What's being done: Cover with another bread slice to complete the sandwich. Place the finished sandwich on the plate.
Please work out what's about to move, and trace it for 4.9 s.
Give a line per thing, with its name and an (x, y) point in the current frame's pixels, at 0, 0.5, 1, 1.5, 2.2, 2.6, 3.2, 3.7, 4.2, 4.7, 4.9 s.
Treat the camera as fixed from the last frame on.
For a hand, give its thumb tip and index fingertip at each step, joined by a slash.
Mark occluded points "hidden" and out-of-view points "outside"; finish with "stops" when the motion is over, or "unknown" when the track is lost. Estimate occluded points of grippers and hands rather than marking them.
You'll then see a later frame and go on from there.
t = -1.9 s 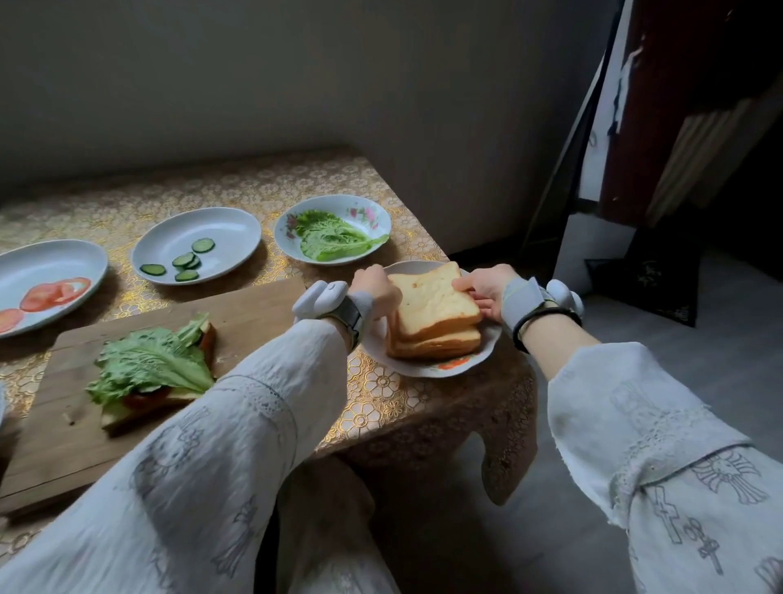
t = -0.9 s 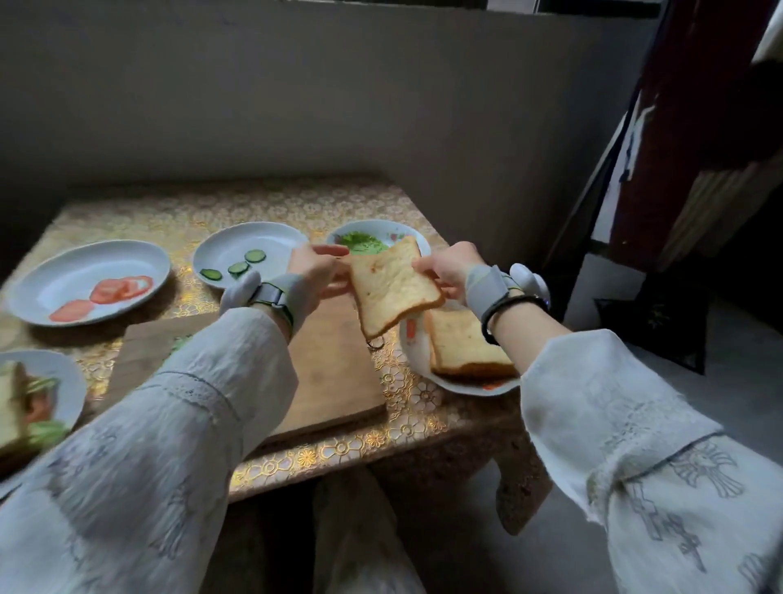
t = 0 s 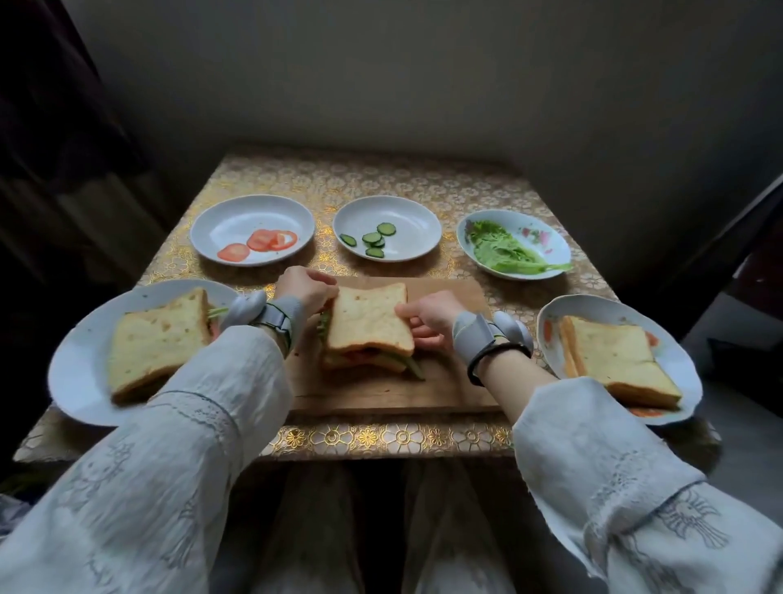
bread slice: (368, 318) (369, 319) (370, 315) (361, 310) (180, 297) (158, 313) stops
open sandwich with lettuce: (367, 355) (367, 355) (369, 352) (361, 349) (186, 342) (167, 355) stops
left hand: (338, 292)/(337, 284) (340, 293)/(326, 302) (343, 295)/(331, 305) (331, 304)/(325, 303) (135, 299)/(136, 297) (108, 321)/(110, 321) (98, 287)/(83, 280) (400, 298)/(401, 307) (498, 358)/(475, 343) stops
right hand: (393, 312)/(399, 319) (392, 293)/(403, 310) (386, 294)/(402, 300) (376, 287)/(392, 300) (197, 270)/(242, 274) (167, 287)/(221, 291) (185, 278)/(217, 296) (418, 288)/(428, 309) (553, 347)/(591, 325) (572, 345)/(612, 335) (572, 338)/(638, 335)

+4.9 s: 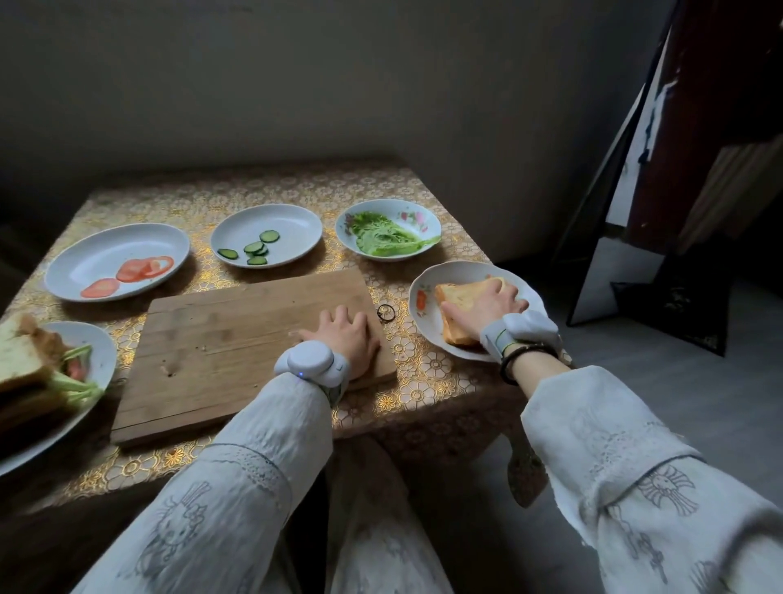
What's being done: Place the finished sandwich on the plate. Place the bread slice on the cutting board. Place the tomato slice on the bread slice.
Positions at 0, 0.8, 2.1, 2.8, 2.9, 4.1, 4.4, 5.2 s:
bread slice: (471, 309) (484, 311) (257, 325) (252, 341) (251, 342) (254, 349) stops
small tomato slice: (100, 288) (100, 288) (100, 288) (100, 288) (100, 288) (107, 293) (100, 290) (127, 255)
tomato slice: (133, 271) (133, 271) (133, 271) (133, 271) (133, 271) (133, 271) (128, 273) (149, 236)
large tomato slice with pale center: (157, 266) (157, 266) (157, 266) (157, 266) (157, 266) (154, 275) (154, 278) (169, 250)
left hand: (377, 335)/(357, 326) (470, 321)/(449, 310) (196, 324)/(206, 325) (193, 341)/(205, 351) (191, 334)/(201, 346) (110, 284)/(104, 285) (98, 284)/(102, 286) (131, 245)/(134, 252)
right hand: (440, 302)/(498, 288) (512, 289)/(532, 287) (258, 304)/(282, 298) (282, 324)/(285, 321) (279, 317)/(284, 322) (153, 280)/(159, 265) (124, 281)/(142, 277) (155, 228)/(160, 232)

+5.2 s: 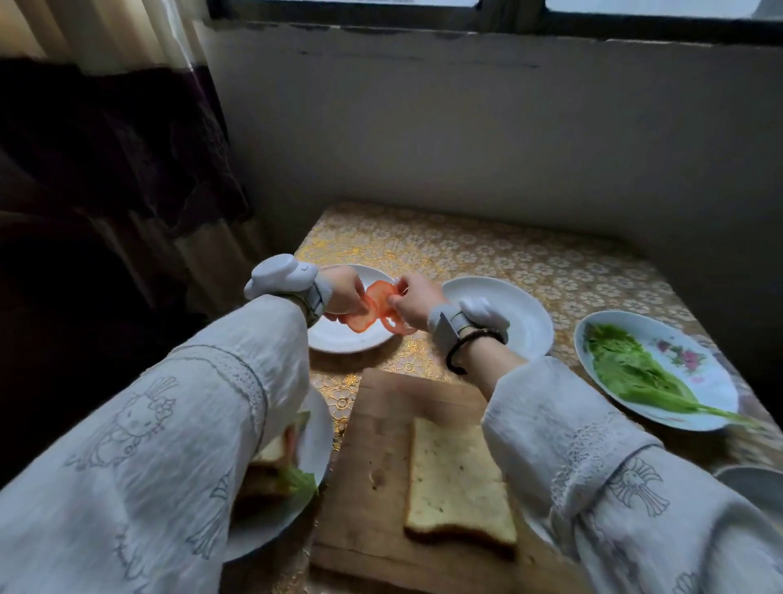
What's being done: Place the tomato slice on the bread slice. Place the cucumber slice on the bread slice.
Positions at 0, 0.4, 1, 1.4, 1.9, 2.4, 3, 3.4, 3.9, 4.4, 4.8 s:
small tomato slice: (360, 315) (450, 414) (436, 447) stops
tomato slice: (382, 298) (460, 357) (483, 440) (488, 433) (472, 434) (477, 444) (468, 444) (471, 443) stops
large tomato slice with pale center: (398, 320) (481, 384) (523, 463) (529, 466) (515, 459) (502, 452) (469, 487) stops
left hand: (368, 308)/(363, 309) (441, 397)/(446, 401) (433, 425)/(419, 412) (431, 420)/(416, 436) (432, 421)/(405, 408) (430, 434)/(408, 408) (394, 441)/(409, 409) (402, 426)/(413, 412) (444, 326)/(449, 319) (479, 340)/(463, 329) (467, 321)/(461, 315)
right hand: (394, 296)/(393, 297) (469, 349)/(467, 354) (479, 424)/(475, 416) (489, 425)/(485, 413) (483, 425)/(483, 404) (490, 427)/(481, 406) (465, 446)/(449, 438) (468, 428)/(458, 424) (502, 330)/(495, 329) (485, 312)/(484, 310) (487, 318)/(485, 312)

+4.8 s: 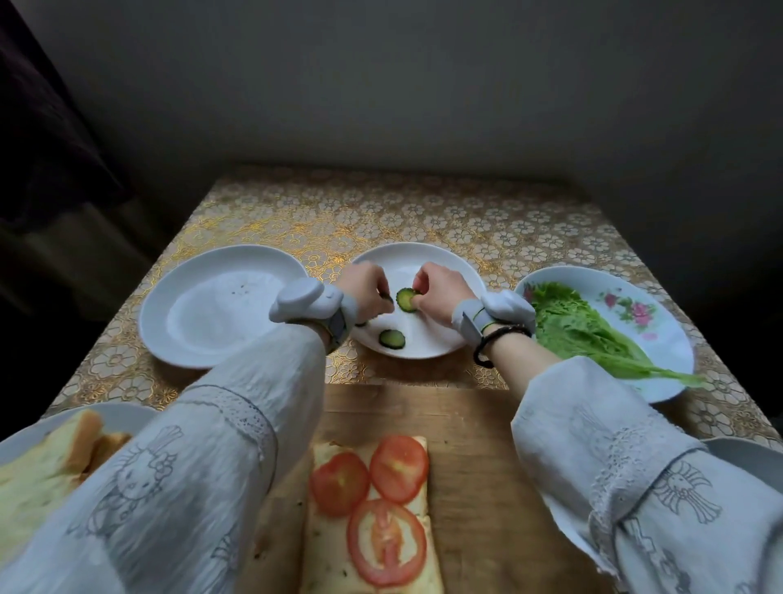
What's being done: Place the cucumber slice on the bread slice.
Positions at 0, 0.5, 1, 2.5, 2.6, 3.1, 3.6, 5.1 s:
cucumber slice: (407, 299) (377, 332) (385, 342) (396, 506) (398, 501) (415, 479) (396, 447) (395, 444)
cucumber slice: (391, 338) (389, 340) (392, 346) (381, 533) (384, 529) (391, 532) stops
cucumber slice: (361, 323) (361, 321) (365, 330) (330, 556) (333, 548) (327, 543) stops
pair of cucumber slices: (387, 298) (364, 298) (362, 322) (312, 579) (319, 567) (314, 540) (339, 521) (373, 590)
left hand: (390, 304)/(385, 297) (359, 301)/(364, 300) (367, 324)/(373, 323) (340, 551)/(315, 548) (347, 543)/(326, 534) (319, 493)/(315, 489) (357, 471)/(347, 446) (376, 446)/(377, 440)
right hand: (415, 296)/(413, 289) (383, 328)/(370, 324) (388, 348)/(381, 335) (394, 520)/(386, 500) (399, 522)/(396, 496) (410, 493)/(405, 478) (397, 447)/(389, 432) (447, 453)/(438, 441)

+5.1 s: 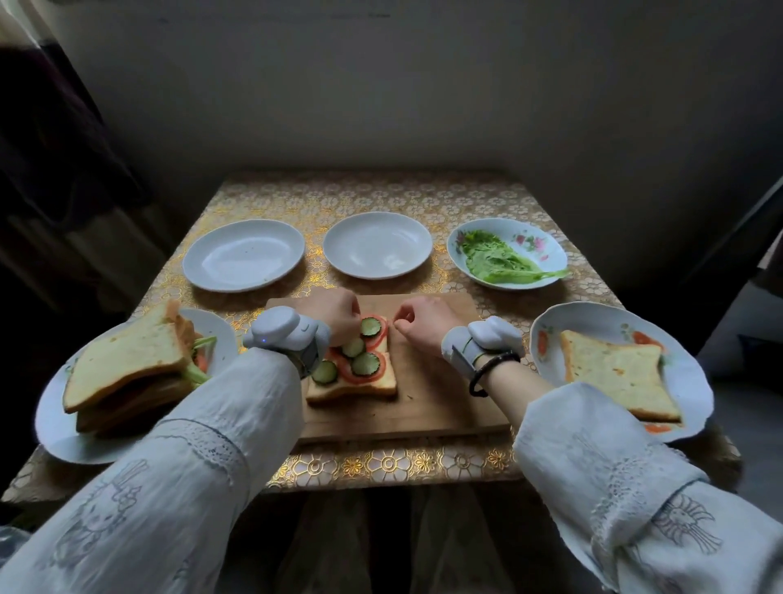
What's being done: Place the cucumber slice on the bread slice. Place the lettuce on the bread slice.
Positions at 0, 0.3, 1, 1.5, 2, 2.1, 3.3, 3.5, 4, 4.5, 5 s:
long-stemmed lettuce leaf: (502, 266) (502, 266) (494, 272) (493, 270) (408, 288) (393, 299) (350, 352) (351, 354) (356, 355) (335, 364) (335, 364)
lettuce leaf: (482, 247) (482, 247) (490, 248) (508, 247) (443, 264) (424, 275) (356, 310) (356, 310) (345, 286) (347, 336) (349, 345)
left hand: (351, 312)/(353, 318) (432, 283)/(421, 280) (503, 277)/(497, 269) (493, 234)/(492, 239) (424, 236)/(414, 245) (398, 255)/(394, 270) (334, 330)/(326, 313) (328, 336)/(324, 318) (329, 337)/(334, 329) (326, 309)/(322, 301) (319, 340)/(341, 334)
right hand: (398, 319)/(394, 320) (474, 275)/(463, 281) (528, 259)/(523, 254) (535, 234)/(524, 237) (452, 251)/(459, 264) (431, 260)/(434, 272) (386, 290)/(393, 303) (384, 291)/(390, 307) (377, 265)/(373, 281) (371, 366)/(352, 341) (366, 374)/(352, 357)

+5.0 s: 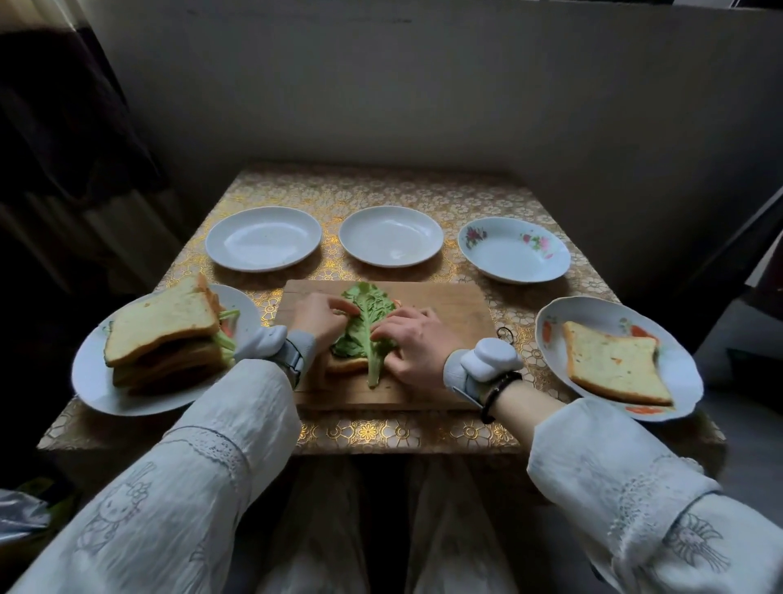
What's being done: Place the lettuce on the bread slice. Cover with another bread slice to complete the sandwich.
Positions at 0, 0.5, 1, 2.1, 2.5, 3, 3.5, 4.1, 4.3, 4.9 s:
bread slice: (615, 364) (615, 364) (615, 364) (591, 319) (428, 295) (369, 317) (370, 324) (368, 322) stops
lettuce leaf: (369, 321) (384, 328) (384, 328) (384, 328) (384, 328) (384, 328) (384, 328) (384, 328) (384, 328) (371, 368)
left hand: (339, 316)/(359, 313) (364, 292)/(383, 288) (573, 326)/(579, 333) (550, 296)/(563, 287) (392, 275)/(410, 259) (327, 301)/(338, 288) (326, 314)/(336, 312) (340, 309)/(333, 309) (337, 309)/(332, 310) (336, 309)/(328, 313)
right hand: (384, 348)/(369, 334) (420, 311)/(408, 312) (661, 325)/(659, 327) (622, 307)/(612, 298) (468, 283)/(457, 279) (404, 306)/(396, 301) (409, 306)/(427, 315) (382, 304)/(398, 315) (382, 305)/(398, 312) (389, 310)/(387, 314)

